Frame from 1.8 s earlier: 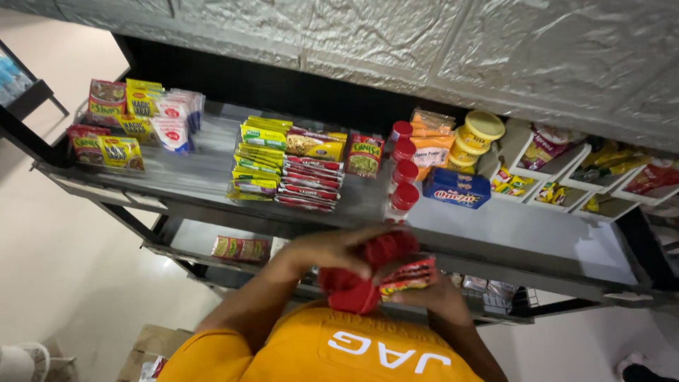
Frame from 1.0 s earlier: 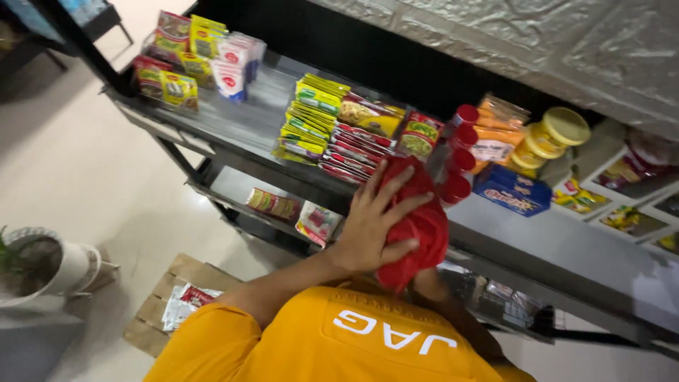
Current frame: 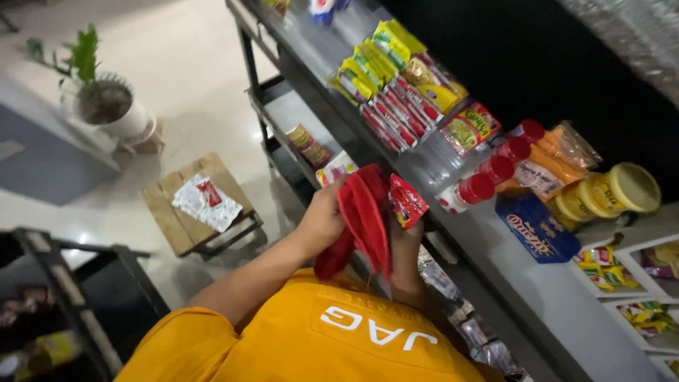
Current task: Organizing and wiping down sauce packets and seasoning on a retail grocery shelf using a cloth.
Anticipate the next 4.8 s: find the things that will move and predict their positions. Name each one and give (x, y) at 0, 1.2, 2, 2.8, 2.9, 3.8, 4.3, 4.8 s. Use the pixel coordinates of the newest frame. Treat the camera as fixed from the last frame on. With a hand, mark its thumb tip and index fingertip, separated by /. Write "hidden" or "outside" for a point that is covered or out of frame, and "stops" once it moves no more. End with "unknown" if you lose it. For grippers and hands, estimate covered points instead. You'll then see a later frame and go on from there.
red cloth: (361, 218) (385, 84) (375, 78) (382, 92) (382, 109) (407, 193) (417, 173) (413, 183)
bunch of red Ginisa packets: (406, 202) (465, 202) (505, 229) (434, 204) (435, 199) (452, 219) (445, 214) (509, 180)
red Ginisa packet with green picture: hidden (425, 178) (497, 128) (501, 116) stops
red Ginisa packet with beige picture: hidden hidden (493, 227) (426, 197) (425, 191) (435, 208) (421, 199) (489, 156)
left hand: (364, 206)/(361, 185) (368, 79)/(386, 48) (498, 109)/(512, 111) (382, 78)/(396, 50) (391, 89)/(403, 60) (420, 219)/(435, 193) (419, 170)/(414, 175) (462, 142)/(490, 127)
right hand: (383, 210)/(388, 201) (435, 189)/(463, 186) (525, 216)/(523, 225) (443, 203)/(441, 198) (442, 196)/(439, 191) (429, 206)/(450, 203) (424, 211)/(451, 198) (468, 176)/(503, 172)

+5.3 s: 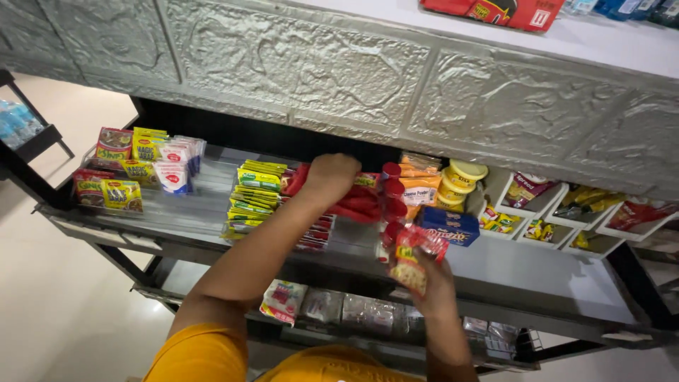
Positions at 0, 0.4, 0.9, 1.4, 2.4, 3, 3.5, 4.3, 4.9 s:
red cloth: (345, 199) (357, 200) (405, 276) (355, 233) (355, 271) (326, 272) (326, 212) (388, 257) (383, 278)
bunch of red Ginisa packets: (417, 258) (410, 272) (409, 268) (407, 263) (404, 286) (403, 270) (394, 292) (391, 312) (430, 287)
red Ginisa packet with beige picture: (366, 181) (364, 188) (360, 201) (360, 201) (360, 201) (360, 201) hidden hidden hidden
red Ginisa packet with rice picture: (412, 262) (408, 276) (398, 271) (387, 266) (397, 287) (367, 255) (371, 199) (363, 211) (363, 211)
red Ginisa packet with brown picture: hidden hidden hidden hidden hidden hidden (390, 296) (406, 290) (418, 286)
left hand: (355, 172)/(351, 179) (361, 172)/(358, 148) (429, 333)/(446, 286) (319, 207)/(359, 204) (348, 248)/(349, 260) (351, 244)/(351, 240) (359, 186)/(352, 192) (424, 296)/(421, 249) (390, 308)/(392, 246)
right hand: (413, 247)/(415, 242) (426, 264)/(402, 248) (416, 266)/(407, 258) (410, 264)/(411, 258) (370, 292)/(392, 281) (376, 274)/(392, 266) (394, 270)/(386, 274) (414, 297)/(401, 279) (401, 280)/(421, 270)

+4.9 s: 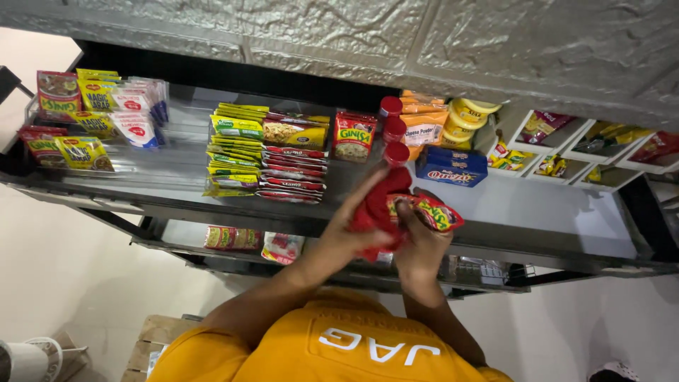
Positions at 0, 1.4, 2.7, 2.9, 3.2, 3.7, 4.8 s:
red cloth: (378, 207) (265, 131) (341, 208) (353, 213) (332, 223) (296, 206) (263, 148)
bunch of red Ginisa packets: (429, 212) (405, 198) (380, 205) (382, 207) (363, 221) (362, 207) (348, 122)
red Ginisa packet with brown picture: (416, 212) (363, 134) (342, 138) (342, 138) (342, 138) (342, 138) hidden
left hand: (386, 236)/(388, 172) (350, 116)/(346, 119) (342, 230)/(334, 158) (374, 230)/(357, 182) (350, 207)/(339, 198) (320, 188)/(329, 147) (332, 133)/(340, 118)
right hand: (398, 208)/(418, 196) (419, 185)/(416, 196) (379, 207)/(380, 205) (376, 215)/(376, 202) (353, 237)/(358, 225) (372, 214)/(377, 209) (357, 144)/(354, 118)

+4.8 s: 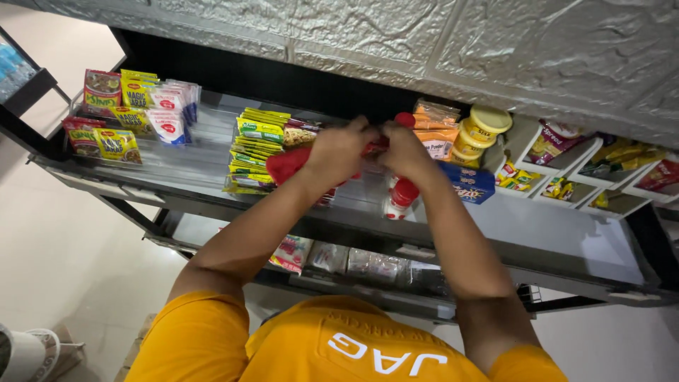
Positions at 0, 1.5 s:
red cloth: (291, 166) (227, 239)
bunch of red Ginisa packets: (375, 145) (399, 181)
left hand: (358, 155)/(367, 141) (108, 184)/(103, 161)
right hand: (379, 166)/(377, 141) (246, 239)/(231, 215)

